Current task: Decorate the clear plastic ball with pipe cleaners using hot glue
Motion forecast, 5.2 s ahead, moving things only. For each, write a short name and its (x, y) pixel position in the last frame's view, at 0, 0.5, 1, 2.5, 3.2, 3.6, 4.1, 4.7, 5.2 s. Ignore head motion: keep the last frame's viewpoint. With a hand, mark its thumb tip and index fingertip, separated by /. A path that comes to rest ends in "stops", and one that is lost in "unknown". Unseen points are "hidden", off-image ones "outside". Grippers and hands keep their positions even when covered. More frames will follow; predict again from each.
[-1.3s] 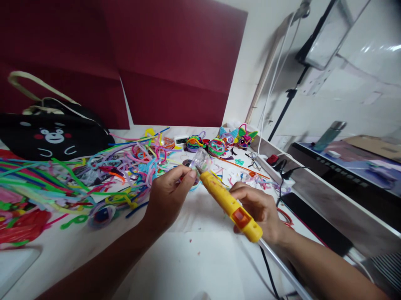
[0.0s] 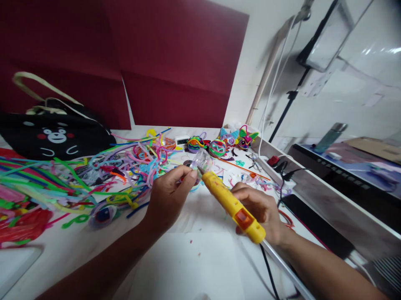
yellow hot glue gun: (232, 206) (235, 207) (236, 208) (228, 212) (200, 222) (204, 230) stops
clear plastic ball: (202, 162) (202, 161) (202, 162) (178, 151) (179, 151) (187, 153) (193, 158) (197, 162) (198, 162)
light green pipe cleaner: (194, 167) (194, 167) (194, 167) (180, 161) (181, 162) (187, 163) (190, 168) (193, 170) (194, 170)
left hand: (196, 173)/(196, 183) (195, 173)/(195, 184) (195, 173)/(195, 185) (175, 156)/(172, 164) (176, 156)/(172, 164) (181, 160)/(179, 168) (188, 165)/(185, 172) (190, 165)/(189, 175) (191, 167)/(191, 176)
right hand: (233, 232)/(230, 209) (236, 234)/(230, 205) (236, 230)/(231, 204) (234, 228)/(229, 203) (206, 235)/(200, 218) (210, 214)/(207, 205) (196, 181)/(195, 179) (202, 179)/(199, 182) (202, 181)/(199, 185)

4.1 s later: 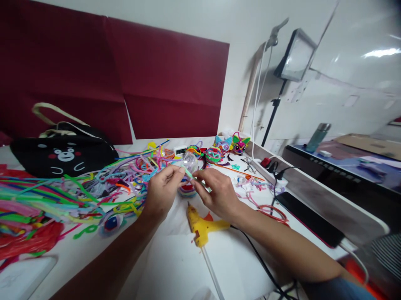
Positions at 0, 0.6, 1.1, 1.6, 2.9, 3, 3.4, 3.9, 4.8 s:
left hand: (186, 170)/(184, 177) (187, 170)/(188, 179) (189, 171)/(189, 180) (190, 172)/(190, 181) (190, 174)/(188, 184) stops
right hand: (193, 183)/(192, 181) (198, 181)/(196, 184) (198, 182)/(196, 186) (198, 184)/(196, 189) (197, 184)/(196, 189) (197, 184)/(196, 190) (196, 186)/(196, 192) (197, 185)/(196, 191) (195, 185)/(194, 187)

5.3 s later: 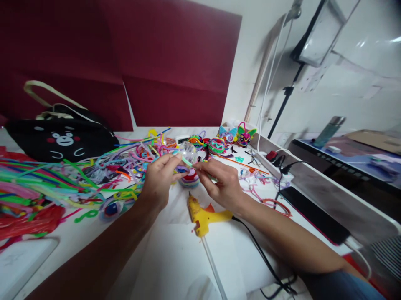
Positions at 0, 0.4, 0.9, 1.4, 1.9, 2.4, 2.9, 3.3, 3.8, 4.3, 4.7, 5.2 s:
clear plastic ball: (189, 153) (191, 156) (192, 159) (193, 162) (190, 167) (185, 180) stops
light green pipe cleaner: (187, 162) (186, 163) (186, 164) (187, 166) (184, 169) (180, 181) stops
left hand: (183, 155)/(181, 164) (184, 156)/(181, 163) (185, 158)/(182, 164) (185, 161)/(184, 165) (181, 164)/(178, 168) (176, 174)/(175, 177) (176, 175)/(175, 176) (176, 176)/(175, 176) (176, 176)/(175, 177) (176, 176)/(176, 178) (178, 178)/(178, 179) (178, 178)/(177, 180)
right hand: (202, 173)/(193, 170) (201, 175)/(191, 172) (200, 176)/(191, 174) (200, 178)/(191, 176) (199, 179)/(190, 178) (196, 186)/(188, 186) (191, 188)/(187, 188) (191, 189)/(187, 188) (193, 187)/(189, 187) stops

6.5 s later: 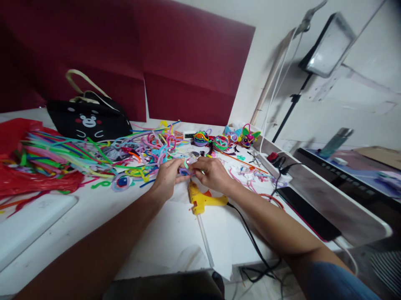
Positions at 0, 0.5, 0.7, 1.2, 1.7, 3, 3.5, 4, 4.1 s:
right hand: (197, 171)/(188, 172) (195, 172)/(190, 171) (194, 172)/(192, 173) (193, 171)/(193, 172) (193, 171)/(195, 172) (192, 171)/(199, 172) stops

